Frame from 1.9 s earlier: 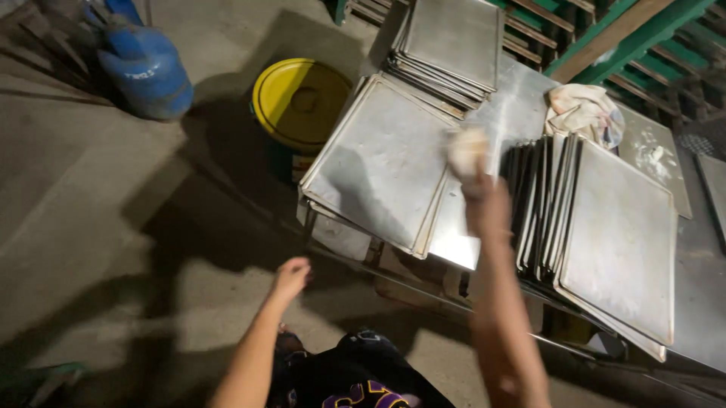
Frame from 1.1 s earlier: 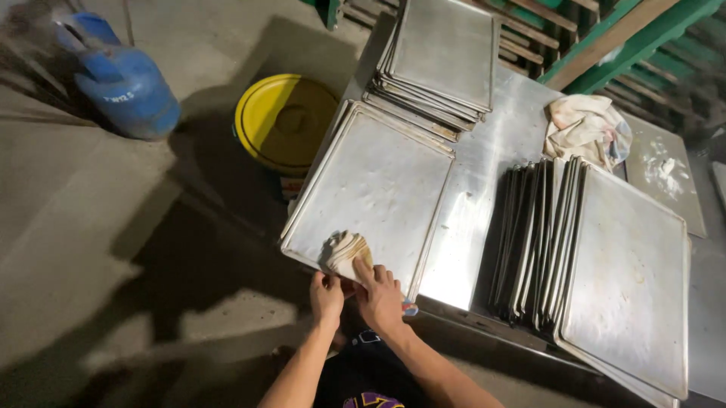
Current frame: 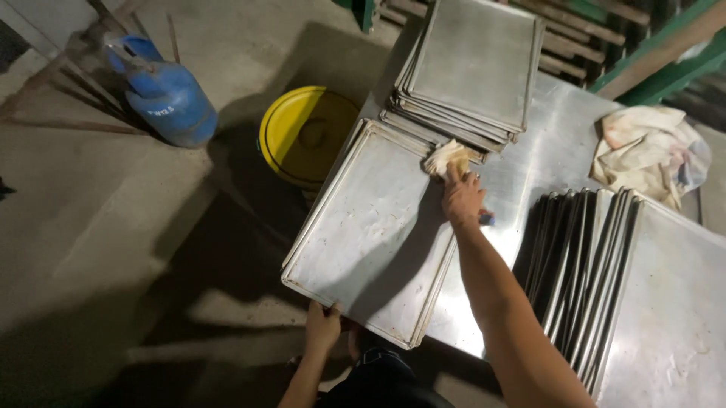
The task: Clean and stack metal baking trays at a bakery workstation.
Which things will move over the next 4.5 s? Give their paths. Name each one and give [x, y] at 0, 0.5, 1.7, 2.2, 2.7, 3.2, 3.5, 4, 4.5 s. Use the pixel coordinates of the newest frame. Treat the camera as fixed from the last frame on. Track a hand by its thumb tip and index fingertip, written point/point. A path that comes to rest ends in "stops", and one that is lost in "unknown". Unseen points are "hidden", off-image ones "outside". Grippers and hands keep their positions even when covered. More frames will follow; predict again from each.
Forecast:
stained cream and blue wiping rag: [450, 162] [340, 257] [374, 142] [304, 242] [313, 293] [402, 328] [421, 287] [463, 171] [396, 147]
dented metal baking tray: [377, 232] [380, 241] [377, 234] [374, 238] [355, 250] [361, 244] [367, 238] [375, 233] [383, 232]
left hand: [339, 302]/[329, 290] [345, 301]/[341, 287] [340, 296]/[329, 289] [347, 294]/[345, 288] [333, 309]/[340, 296] [342, 298]/[335, 294] [341, 299]/[327, 288] [334, 301]/[323, 289] [329, 302]/[315, 288]
right hand: [448, 182]/[449, 162] [357, 286]/[347, 267] [378, 165]/[374, 156] [320, 259]/[321, 246] [331, 312]/[323, 303] [419, 366]/[422, 362] [419, 310]/[428, 286] [459, 180]/[460, 183] [397, 168]/[394, 146]

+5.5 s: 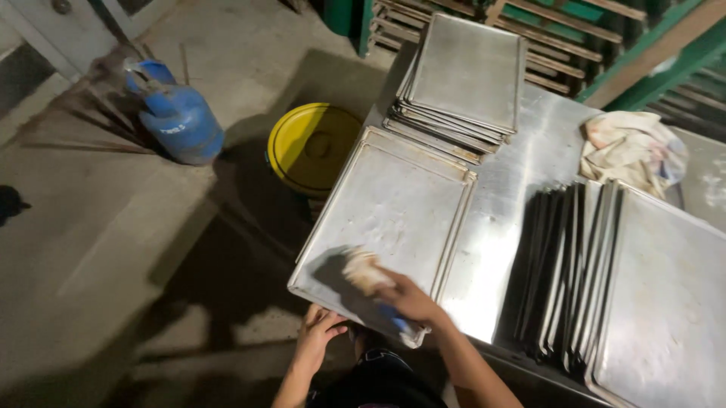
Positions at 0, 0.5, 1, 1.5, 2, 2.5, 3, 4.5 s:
stained cream and blue wiping rag: [366, 273] [534, 327] [463, 281] [336, 262] [443, 174] [309, 271] [387, 149] outside
dented metal baking tray: [380, 232] [378, 237] [374, 220] [361, 243] [373, 251] [392, 243] [370, 265] [436, 306]
left hand: [331, 311]/[333, 303] [361, 316]/[383, 291] [341, 269]/[351, 275] [318, 299]/[335, 284] [341, 308]/[339, 296] [364, 305]/[368, 291] [335, 322]/[337, 313] outside/[449, 399]
right hand: [379, 287]/[375, 263] [531, 342]/[542, 321] [450, 326]/[453, 311] [347, 289]/[343, 263] [438, 193]/[437, 178] [337, 284]/[319, 263] [387, 165]/[387, 151] [503, 394]/[496, 382]

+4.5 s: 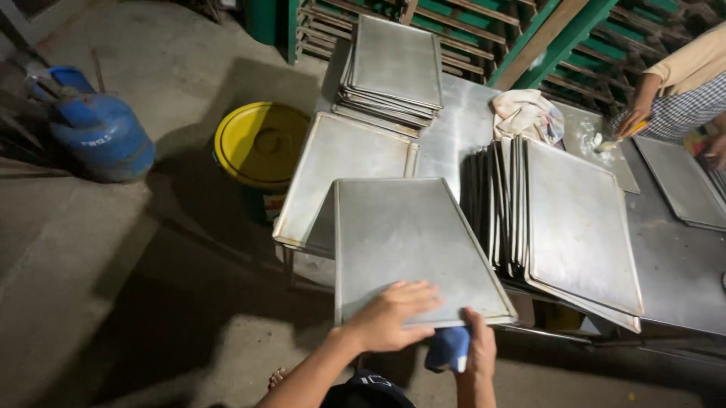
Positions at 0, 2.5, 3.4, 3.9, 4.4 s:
stained cream and blue wiping rag: [449, 348] [367, 211] [345, 232] [380, 136] [386, 133]
dented metal baking tray: [411, 249] [577, 213] stops
metal baking tray with browned rim: [346, 159] [346, 159] [366, 129] [366, 109] [367, 123]
right hand: [474, 310]/[467, 306] [376, 232]/[377, 210] [355, 253]/[353, 231] [392, 154]/[387, 139] [387, 152]/[388, 134]

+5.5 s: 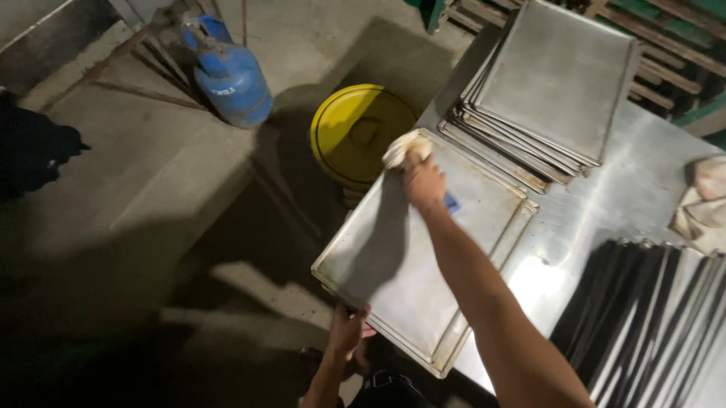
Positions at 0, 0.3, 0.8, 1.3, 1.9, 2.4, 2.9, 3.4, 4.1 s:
stained cream and blue wiping rag: [407, 151] [422, 132] [380, 174] [330, 281] [432, 358] [465, 261] [513, 184] [510, 318] [526, 307]
metal baking tray with browned rim: [417, 244] [416, 247] [412, 244] [414, 242] [406, 248] [406, 248] [414, 239] [424, 248] [405, 254]
left hand: [365, 306]/[357, 302] [363, 306]/[352, 297] [368, 306]/[365, 301] [373, 307]/[371, 297] [372, 321]/[360, 303] [368, 323]/[359, 305] [361, 325]/[344, 307] [397, 336]/[396, 294] [388, 345]/[395, 332]
right hand: [410, 168]/[410, 153] [422, 144]/[422, 132] [383, 183]/[382, 172] [344, 293]/[344, 273] [428, 374]/[439, 355] [466, 271]/[475, 267] [503, 198]/[516, 186] [522, 316]/[519, 305] [504, 343]/[521, 325]

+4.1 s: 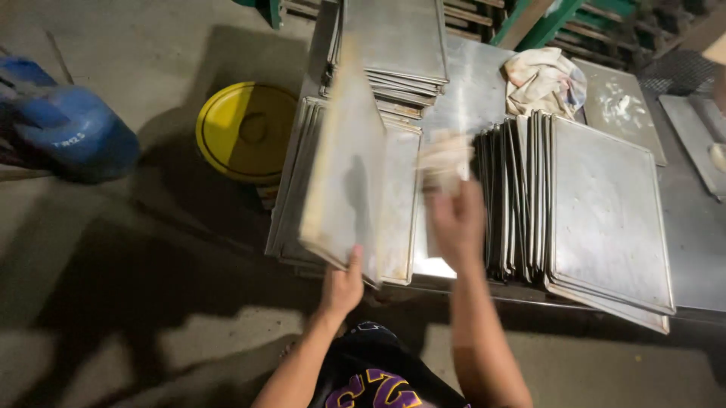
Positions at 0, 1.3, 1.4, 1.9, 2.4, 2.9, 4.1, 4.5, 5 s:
stained cream and blue wiping rag: [444, 162] [375, 149] [370, 154] [242, 223] [330, 137] [317, 242] [572, 351] [651, 322] [689, 337]
metal baking tray with browned rim: [346, 164] [312, 248] [309, 248] [321, 242] [286, 243] [279, 225] [529, 226] [640, 220] [632, 213]
left hand: [359, 246]/[361, 241] [302, 306]/[296, 291] [302, 297]/[298, 285] [312, 303]/[305, 291] [247, 293]/[254, 284] [242, 286]/[239, 262] [304, 274]/[299, 251] [252, 366]/[253, 368] [274, 363]/[269, 357]
right hand: [439, 195]/[445, 178] [380, 170]/[376, 155] [370, 180]/[369, 164] [279, 244]/[254, 223] [324, 164]/[327, 143] [334, 276]/[327, 248] [592, 330]/[597, 314] [660, 328]/[672, 305] [684, 300]/[677, 301]

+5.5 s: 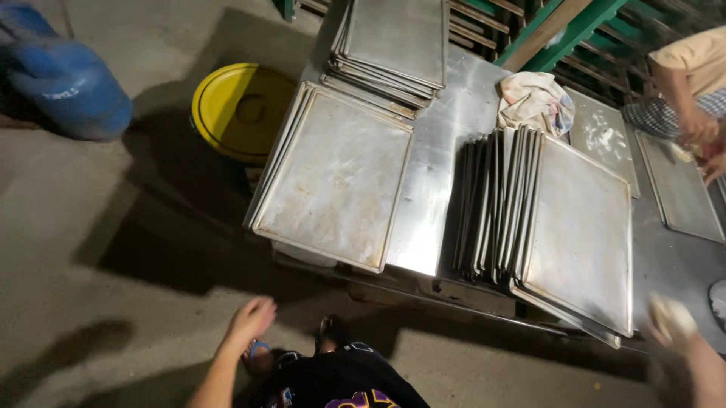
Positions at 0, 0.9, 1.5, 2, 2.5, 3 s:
stained cream and blue wiping rag: [672, 323] [307, 227] [338, 172] [377, 112] [301, 186] [303, 156]
stained metal baking tray: [335, 178] [319, 176] [327, 154] [330, 140] [320, 165] [318, 165]
left hand: [271, 304]/[274, 306] [307, 248]/[307, 249] [301, 255]/[296, 252] [299, 254]/[290, 249] [301, 258]/[298, 258] [305, 257]/[305, 260]
right hand: [666, 304]/[657, 317] [320, 258]/[313, 229] [357, 192]/[348, 174] [387, 132]/[384, 114] [316, 212]/[306, 187] [315, 173]/[306, 154]

